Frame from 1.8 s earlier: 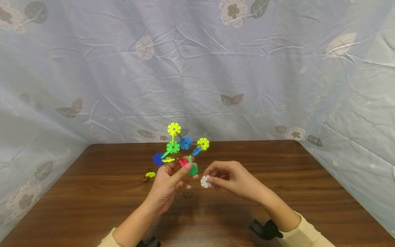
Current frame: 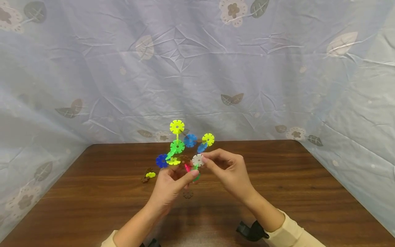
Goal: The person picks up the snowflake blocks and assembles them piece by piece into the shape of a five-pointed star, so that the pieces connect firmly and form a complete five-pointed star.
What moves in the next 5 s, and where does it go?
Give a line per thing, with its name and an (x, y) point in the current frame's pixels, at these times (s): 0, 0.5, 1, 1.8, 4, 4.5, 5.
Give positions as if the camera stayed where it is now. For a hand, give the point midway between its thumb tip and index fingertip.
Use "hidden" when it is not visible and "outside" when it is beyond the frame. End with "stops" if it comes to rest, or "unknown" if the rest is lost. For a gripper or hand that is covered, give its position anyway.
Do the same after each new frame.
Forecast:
multicolored snowflake block star assembly: (184, 151) (186, 153) (184, 153) (188, 151) (147, 131) (147, 131) (152, 133)
white snowflake block: (198, 161) (198, 160) (196, 157) (195, 158) (155, 138) (155, 138) (158, 140)
joined yellow and brown snowflake blocks: (149, 176) (149, 176) (149, 176) (149, 176) (149, 176) (162, 170) (174, 164)
left hand: (196, 170) (196, 171) (195, 169) (191, 166) (151, 138) (152, 137) (155, 140)
right hand: (202, 160) (202, 158) (210, 152) (204, 152) (154, 163) unknown

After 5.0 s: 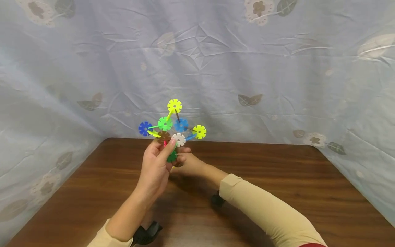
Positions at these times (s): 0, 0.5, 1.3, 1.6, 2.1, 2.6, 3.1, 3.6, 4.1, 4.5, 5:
multicolored snowflake block star assembly: (172, 132) (181, 139) (187, 142) (187, 144) (188, 144) (189, 145) (189, 145) (192, 146) (196, 146) (197, 147) (199, 149)
white snowflake block: (178, 139) (186, 146) (191, 149) (192, 151) (192, 151) (193, 152) (193, 152) (197, 154) (201, 157) (203, 160) (205, 162)
joined yellow and brown snowflake blocks: (192, 164) (205, 158) (223, 160) (221, 162) (218, 166) (218, 166) (216, 168) (213, 165) (216, 160) stops
left hand: (176, 139) (184, 143) (189, 149) (189, 150) (190, 151) (190, 152) (190, 151) (194, 153) (197, 157) (200, 160) (202, 161)
right hand: (169, 166) (199, 157) (215, 160) (213, 162) (210, 165) (210, 165) (211, 164) (210, 163) (213, 159) stops

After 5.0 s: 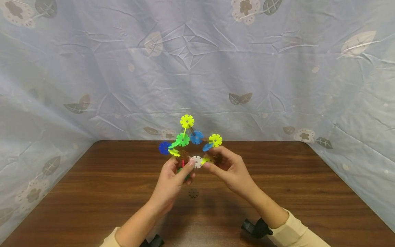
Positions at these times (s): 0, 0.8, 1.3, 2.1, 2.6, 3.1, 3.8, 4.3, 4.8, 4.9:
multicolored snowflake block star assembly: (189, 150) (191, 149) (188, 147) (189, 144) (193, 140) (189, 143) (182, 145) (176, 142) (180, 143) (181, 143)
white snowflake block: (196, 162) (197, 162) (193, 160) (192, 157) (194, 151) (188, 156) (180, 158) (174, 154) (177, 155) (177, 155)
joined yellow and brown snowflake blocks: (206, 161) (206, 162) (204, 161) (204, 160) (206, 157) (200, 162) (190, 163) (185, 158) (188, 160) (189, 161)
left hand: (193, 161) (194, 162) (190, 159) (190, 154) (188, 152) (200, 164) (198, 162) (192, 156) (195, 159) (195, 159)
right hand: (204, 160) (202, 161) (205, 160) (207, 159) (208, 155) (203, 159) (198, 163) (195, 173) (194, 189) (194, 189)

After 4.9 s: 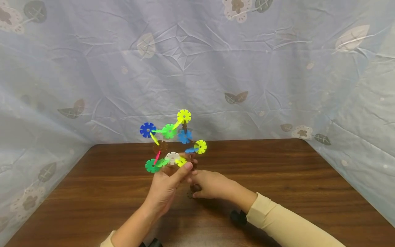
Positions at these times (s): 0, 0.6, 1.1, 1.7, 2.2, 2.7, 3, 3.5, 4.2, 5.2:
multicolored snowflake block star assembly: (175, 145) (177, 147) (177, 147) (177, 147) (178, 147) (180, 148) (179, 148) (180, 149) (181, 149) (182, 151)
white snowflake block: (172, 158) (174, 160) (175, 160) (174, 159) (176, 160) (176, 161) (177, 161) (177, 161) (178, 163) (179, 164)
joined yellow and brown snowflake blocks: (185, 163) (186, 164) (186, 164) (186, 163) (187, 164) (188, 166) (188, 166) (188, 166) (189, 168) (189, 170)
brown snowflake block: (191, 196) (192, 194) (196, 194) (210, 168) (211, 155) (199, 153) (195, 153) (194, 155) (195, 160) (195, 164)
left hand: (190, 161) (192, 163) (192, 163) (192, 162) (193, 163) (194, 164) (194, 164) (194, 166) stops
right hand: (192, 190) (192, 191) (196, 189) (210, 166) (213, 154) (204, 152) (201, 153) (199, 155) (197, 158) (197, 160)

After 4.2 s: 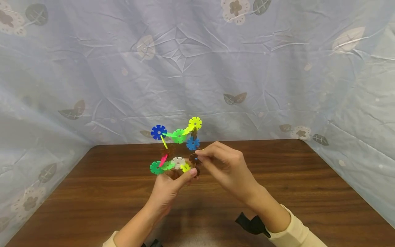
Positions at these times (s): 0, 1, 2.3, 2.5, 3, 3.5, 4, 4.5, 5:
white snowflake block: (178, 163) (179, 164) (176, 162) (175, 161) (176, 162) (176, 160) (176, 159) (171, 157) (169, 158)
joined yellow and brown snowflake blocks: (189, 167) (189, 169) (187, 166) (186, 167) (185, 167) (184, 165) (183, 165) (175, 163) (171, 164)
brown snowflake block: (195, 158) (195, 162) (193, 159) (192, 158) (193, 159) (192, 158) (191, 157) (188, 156) (186, 158)
left hand: (195, 167) (196, 168) (194, 166) (193, 166) (193, 167) (192, 166) (191, 164) (185, 157) (183, 159)
right hand: (197, 157) (197, 160) (199, 156) (206, 145) (199, 150) (199, 151) (201, 151) (201, 151) (198, 155)

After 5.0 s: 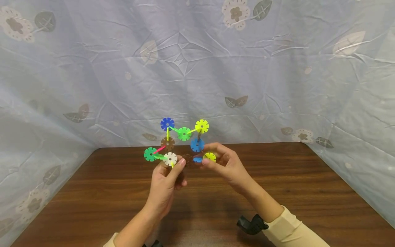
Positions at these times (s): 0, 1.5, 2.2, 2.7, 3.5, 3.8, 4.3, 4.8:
multicolored snowflake block star assembly: (182, 148) (181, 150) (186, 153) (191, 157) (193, 155) (192, 155) (201, 168) hidden
white snowflake block: (170, 159) (169, 160) (174, 162) (179, 164) (181, 162) (181, 162) (190, 172) hidden
joined yellow and brown snowflake blocks: (173, 165) (171, 167) (176, 170) (180, 173) (183, 176) (182, 177) (191, 184) hidden
brown snowflake block: (188, 160) (186, 163) (191, 167) (196, 170) (196, 169) (196, 169) (204, 180) hidden
left hand: (184, 161) (184, 163) (189, 165) (193, 168) (164, 151) (164, 150) (177, 160) unknown
right hand: (199, 156) (196, 161) (214, 144) (217, 145) (219, 143) (219, 144) (223, 156) unknown

